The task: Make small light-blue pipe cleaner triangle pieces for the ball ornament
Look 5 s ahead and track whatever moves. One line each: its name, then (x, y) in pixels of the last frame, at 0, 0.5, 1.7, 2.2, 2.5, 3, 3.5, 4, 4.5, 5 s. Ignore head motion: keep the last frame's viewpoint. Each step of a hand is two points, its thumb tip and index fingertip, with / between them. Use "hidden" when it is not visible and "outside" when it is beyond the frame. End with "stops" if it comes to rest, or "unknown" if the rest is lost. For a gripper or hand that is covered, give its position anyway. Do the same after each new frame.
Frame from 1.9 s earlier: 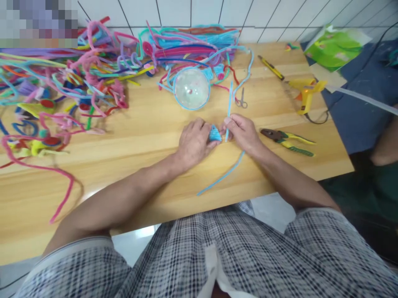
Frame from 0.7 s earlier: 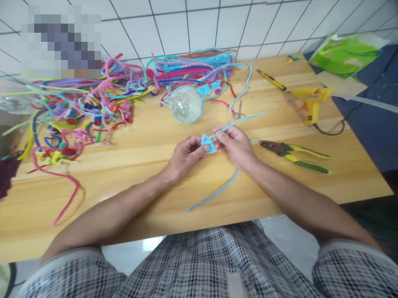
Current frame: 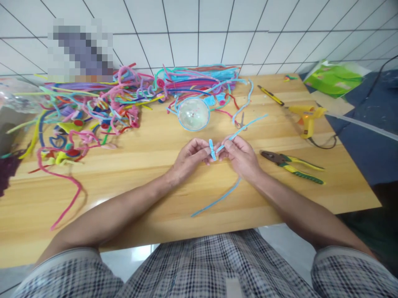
light-blue pipe cleaner strand: (242, 130) (249, 129) (247, 166) (248, 167) (248, 166) (249, 163) (251, 157) (250, 151) (247, 152) (246, 148)
left hand: (215, 148)/(207, 148) (216, 152)/(209, 148) (218, 151)/(213, 150) (222, 155)/(215, 154) (220, 153)/(214, 154) (220, 154)/(214, 154) (216, 149)/(209, 150) (219, 155)/(211, 152) (217, 153)/(211, 152) (215, 152)/(211, 151)
right hand: (223, 141)/(222, 145) (227, 138)/(226, 141) (213, 151)/(218, 150) (215, 154)/(221, 155) (213, 155)/(220, 155) (219, 149)/(220, 150) (219, 147)/(218, 148) (213, 150)/(219, 148) (211, 152)/(217, 149) (212, 150)/(217, 150)

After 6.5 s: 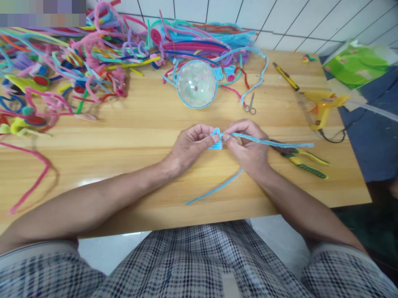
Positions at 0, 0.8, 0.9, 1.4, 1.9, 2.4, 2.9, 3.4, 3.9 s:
light-blue pipe cleaner strand: (266, 142) (248, 125) (245, 124) (226, 122) (222, 120) (220, 118) (214, 119) (208, 120) (204, 119)
right hand: (224, 135)/(224, 135) (219, 133)/(224, 131) (220, 133)/(225, 133) (221, 132)/(228, 138) (223, 136)/(218, 137) (219, 137)/(217, 135) (220, 139)/(214, 138) (220, 139)/(215, 136) (220, 140)/(216, 139)

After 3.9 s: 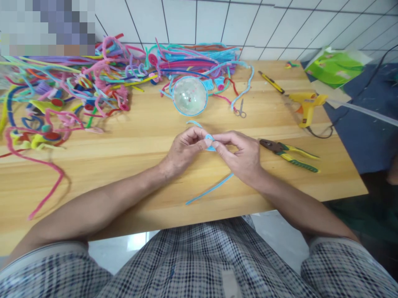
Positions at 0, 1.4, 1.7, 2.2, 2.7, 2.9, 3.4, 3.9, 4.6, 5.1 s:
light-blue pipe cleaner strand: (197, 124) (200, 124) (189, 126) (190, 126) (187, 126) (185, 126) (186, 127) hidden hidden (185, 171)

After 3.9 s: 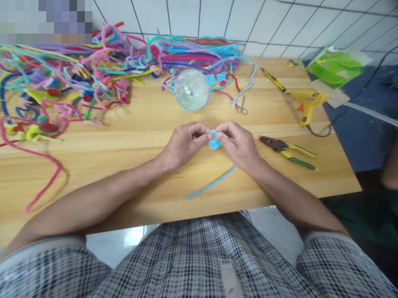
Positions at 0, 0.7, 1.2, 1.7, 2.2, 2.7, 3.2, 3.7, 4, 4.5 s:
light-blue pipe cleaner triangle: (214, 142) (217, 141) (216, 141) (215, 140) (215, 141) (219, 142) (222, 139) (218, 145) stops
light-blue pipe cleaner strand: hidden hidden (187, 165) (185, 166) (182, 166) (181, 170) (208, 148) (242, 136) (242, 131) (237, 119)
left hand: (220, 134)/(209, 140) (221, 135)/(212, 138) (222, 135)/(211, 137) (215, 141)/(209, 140) (214, 141)/(208, 141) (210, 139)/(203, 143) (221, 137)/(216, 132) (221, 140)/(212, 140) (222, 139)/(209, 137) (221, 139)/(208, 135)

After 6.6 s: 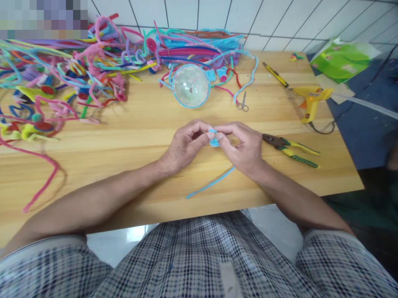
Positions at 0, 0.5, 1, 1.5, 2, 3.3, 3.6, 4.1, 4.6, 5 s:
light-blue pipe cleaner strand: (220, 121) (212, 126) (205, 131) (202, 150) (200, 153) (193, 149) (189, 156) (193, 152) (197, 148) (204, 134)
left hand: (222, 135)/(212, 138) (222, 135)/(212, 136) (222, 138)/(212, 133) (223, 135)/(211, 135) (224, 136)/(212, 139) (213, 138)/(208, 140) (215, 139)/(208, 141) (211, 141)/(205, 143) (205, 134)/(203, 142) (219, 136)/(213, 132)

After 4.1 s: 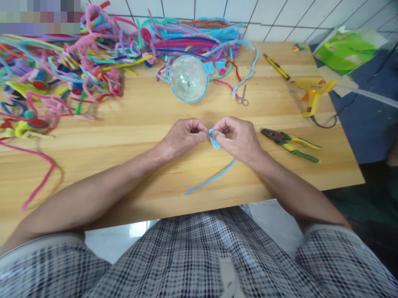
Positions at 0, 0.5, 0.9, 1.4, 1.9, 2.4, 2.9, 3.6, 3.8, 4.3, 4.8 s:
light-blue pipe cleaner strand: (191, 148) (196, 144) (203, 129) (218, 120) (221, 122) (234, 122) (236, 116) (231, 116) (226, 116) (219, 114) (210, 119)
left hand: (210, 137)/(204, 139) (204, 129)/(202, 138) (217, 130)/(212, 127) (218, 133)/(210, 131) (218, 126)/(209, 127) (219, 129)/(208, 132) (219, 128)/(208, 131) (220, 129)/(210, 131) (222, 130)/(210, 132) (219, 125)/(208, 127) (220, 130)/(211, 132)
right hand: (213, 133)/(213, 136) (211, 134)/(214, 137) (210, 125)/(218, 128) (207, 126)/(216, 131) (209, 125)/(216, 128) (208, 129)/(213, 129) (212, 121)/(218, 132) (210, 122)/(217, 131) (210, 122)/(218, 130) (211, 125)/(217, 124) (211, 130)/(212, 132)

